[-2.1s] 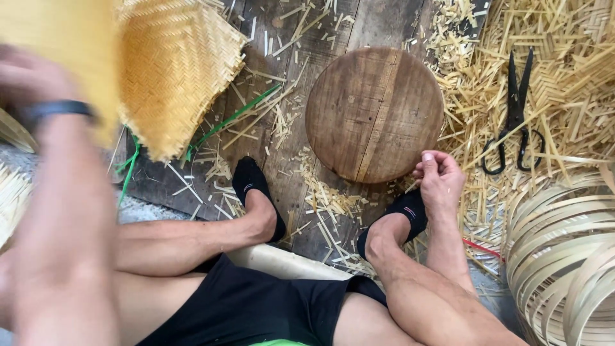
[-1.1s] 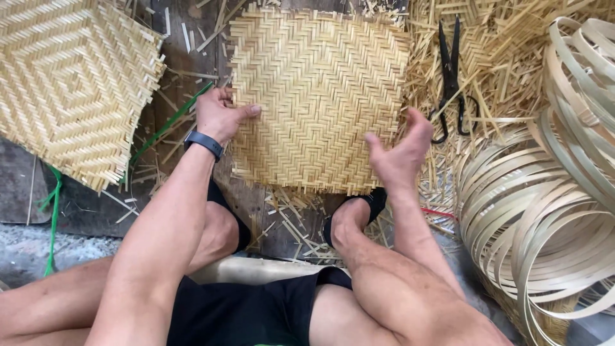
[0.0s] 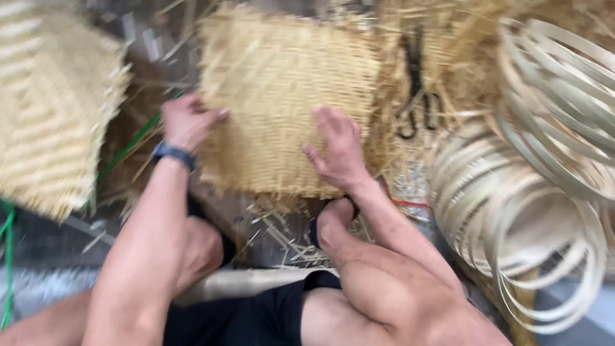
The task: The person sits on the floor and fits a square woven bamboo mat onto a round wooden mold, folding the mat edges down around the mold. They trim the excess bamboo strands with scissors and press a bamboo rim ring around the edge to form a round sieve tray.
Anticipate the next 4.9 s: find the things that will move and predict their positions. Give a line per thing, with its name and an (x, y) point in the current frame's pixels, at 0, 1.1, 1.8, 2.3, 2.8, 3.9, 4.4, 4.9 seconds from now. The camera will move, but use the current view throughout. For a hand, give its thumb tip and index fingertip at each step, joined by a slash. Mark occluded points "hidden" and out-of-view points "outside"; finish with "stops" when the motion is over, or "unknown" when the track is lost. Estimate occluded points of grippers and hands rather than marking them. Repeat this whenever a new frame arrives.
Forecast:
woven bamboo mat: (288, 101) (303, 134) (303, 134) (303, 134) (303, 134) (303, 134) (314, 103) (297, 91)
bamboo rim ring: hidden (564, 37) (367, 98) (318, 103) (297, 99) (301, 102) (311, 94) (297, 97)
left hand: (224, 112)/(209, 112) (289, 30)/(296, 25) (196, 54)/(231, 62) (194, 52)/(215, 67) (218, 87)/(211, 70) (227, 90)/(221, 87) unknown
right hand: (309, 143)/(323, 106) (567, 185)/(562, 189) (533, 49)/(484, 65) (439, 91)/(429, 63) (368, 108)/(372, 92) (376, 109)/(377, 105) (268, 175)/(276, 128) (310, 65)/(318, 42)

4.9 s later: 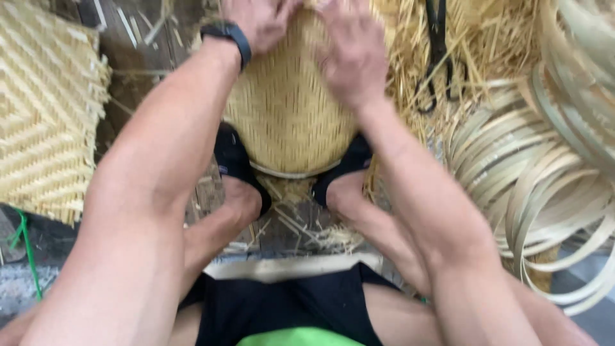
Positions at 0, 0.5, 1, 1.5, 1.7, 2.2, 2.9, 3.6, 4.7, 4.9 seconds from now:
round wooden mold: hidden hidden hidden hidden hidden hidden (305, 110) (301, 133) (289, 142) (291, 143)
woven bamboo mat: (293, 91) (298, 112) (292, 97) (299, 90) (287, 92) (287, 92) (305, 106) (303, 133) (288, 143) (290, 143)
bamboo rim ring: (296, 91) (295, 111) (289, 97) (297, 91) (286, 96) (286, 96) (305, 110) (301, 133) (289, 141) (291, 143)
black scissors: (437, 53) (437, 53) (437, 53) (437, 53) (437, 53) (437, 53) (437, 53) (437, 53) (382, 166) (370, 153)
right hand: (310, 54)/(319, 26) (363, 45)/(368, 43) (371, 38)/(356, 69) (382, 38)/(366, 74) (417, 40)/(406, 58) (437, 96)/(433, 91) (407, 99)/(388, 98) (347, 127)/(365, 107) (372, 176)/(387, 183) (370, 168)/(386, 168)

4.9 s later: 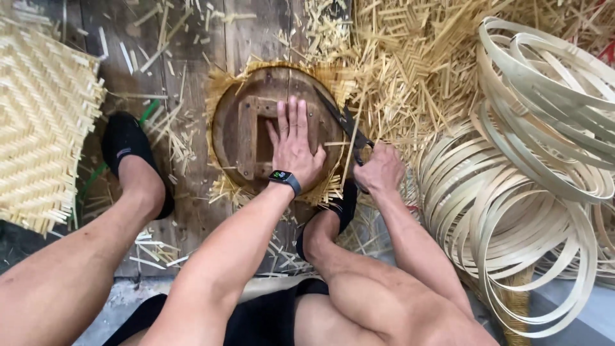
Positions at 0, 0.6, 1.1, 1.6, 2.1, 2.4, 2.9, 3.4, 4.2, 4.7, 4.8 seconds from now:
black scissors: (354, 136) (372, 105) (363, 98) (364, 97) (368, 100) (361, 95) (360, 91) (350, 95) (349, 91) (355, 116) (356, 119)
left hand: (320, 146)/(298, 97) (314, 154)/(308, 97) (297, 163)/(318, 111) (327, 134)/(277, 106) (319, 158)/(294, 108) (310, 166)/(296, 114) (293, 171)/(294, 119) (325, 141)/(279, 90) (305, 176)/(310, 113) (333, 139)/(281, 103) (337, 134)/(284, 102)
right hand: (358, 156)/(373, 155) (386, 129)/(396, 131) (386, 121)/(394, 119) (377, 120)/(384, 116) (383, 126)/(393, 114) (373, 100)/(376, 109) (383, 100)/(374, 85) (366, 107)/(371, 106) (360, 120)/(382, 107) (360, 145)/(382, 118) (364, 151)/(384, 128)

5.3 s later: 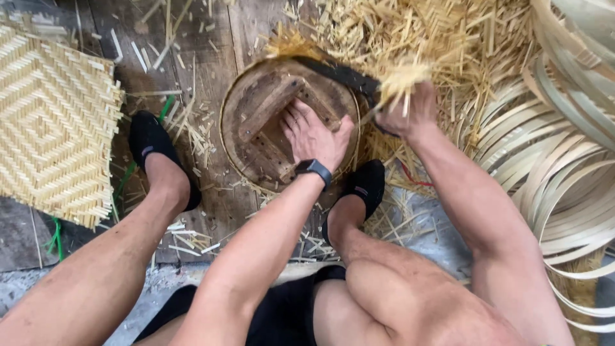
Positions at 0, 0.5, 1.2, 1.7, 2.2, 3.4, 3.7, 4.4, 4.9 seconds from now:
round wooden mold: (288, 125) (287, 124) (289, 116) (288, 122) (291, 126) (295, 137) (292, 134) (293, 132) (295, 114)
woven bamboo mat: (288, 125) (286, 124) (288, 117) (288, 122) (291, 127) (296, 136) (294, 133) (292, 132) (292, 116)
bamboo rim ring: (288, 125) (286, 124) (288, 117) (288, 120) (291, 127) (296, 136) (294, 133) (292, 132) (292, 116)
black scissors: (357, 82) (350, 80) (387, 88) (386, 89) (388, 81) (415, 62) stops
left hand: (347, 120)/(292, 99) (341, 142)/(300, 103) (319, 179)/(315, 124) (294, 186)/(313, 137) (279, 188)/(311, 150) (312, 58)/(301, 68) (320, 65)/(307, 64) (240, 94)/(231, 95) (234, 133)/(234, 136)
right hand: (386, 105)/(397, 92) (387, 100)/(396, 81) (408, 102)/(425, 106) (408, 97)/(424, 107) (405, 100)/(417, 110) (361, 130)/(363, 130) (353, 130)/(357, 134) (350, 142)/(357, 137) (356, 127)/(363, 122)

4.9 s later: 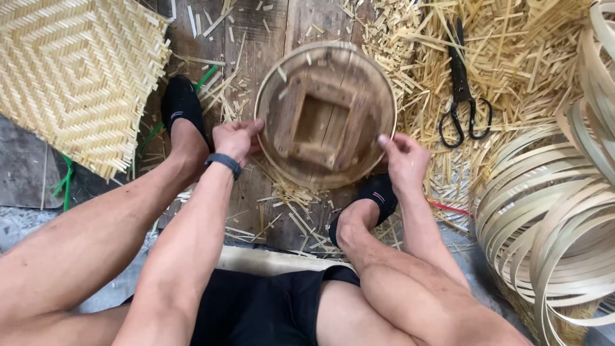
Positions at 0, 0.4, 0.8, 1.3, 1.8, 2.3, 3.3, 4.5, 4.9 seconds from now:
round wooden mold: (325, 115) (324, 91) (323, 89) (397, 123) (466, 147) (323, 99) (323, 85) stops
woven bamboo mat: (325, 115) (323, 92) (323, 91) (317, 88) outside hidden hidden hidden hidden
woven bamboo mat: (69, 69) (69, 69) (69, 69) (69, 69) (69, 69) (69, 69) (84, 64) (318, 86) (327, 81)
bamboo rim ring: (325, 115) (323, 92) (323, 91) (318, 86) outside hidden hidden hidden hidden
left hand: (260, 120)/(258, 122) (282, 147)/(276, 146) (283, 138)/(273, 135) (273, 136)/(273, 129) (348, 48)/(351, 71) (251, 73)/(246, 79) (186, 92)/(196, 77) (256, 95)/(248, 87) (265, 96)/(252, 91)
right hand: (381, 140)/(387, 138) (375, 143)/(377, 147) (346, 107)/(365, 85) (445, 131)/(426, 130) (519, 177)/(498, 143) (384, 124)/(372, 121) (416, 113)/(408, 110) (397, 110)/(402, 111) (321, 140)/(324, 100)

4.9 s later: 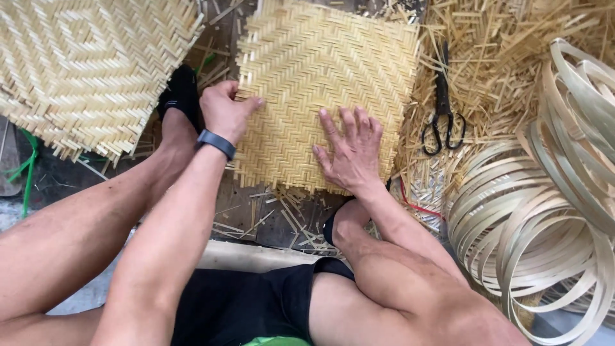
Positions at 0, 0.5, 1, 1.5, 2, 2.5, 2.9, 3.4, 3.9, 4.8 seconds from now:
woven bamboo mat: (325, 94) (319, 100) (318, 94) (386, 114) (319, 93) (317, 106) (317, 109) (333, 98) (348, 113) (348, 113)
bamboo rim ring: hidden hidden hidden hidden hidden hidden hidden hidden outside (434, 100)
left hand: (261, 102)/(247, 95) (284, 168)/(275, 177) (253, 101)/(244, 96) (337, 176)/(342, 172) (249, 99)/(234, 90) (306, 174)/(304, 171) (304, 172)/(302, 173) (302, 174)/(298, 173) (333, 230)/(324, 230) (286, 47)/(317, 57)
right hand: (315, 150)/(323, 112) (349, 133)/(326, 106) (340, 139)/(323, 110) (340, 137)/(321, 109) (341, 138)/(323, 108) (341, 134)/(323, 109) (338, 134)/(320, 106) (344, 132)/(328, 105) outside outside/(575, 62)

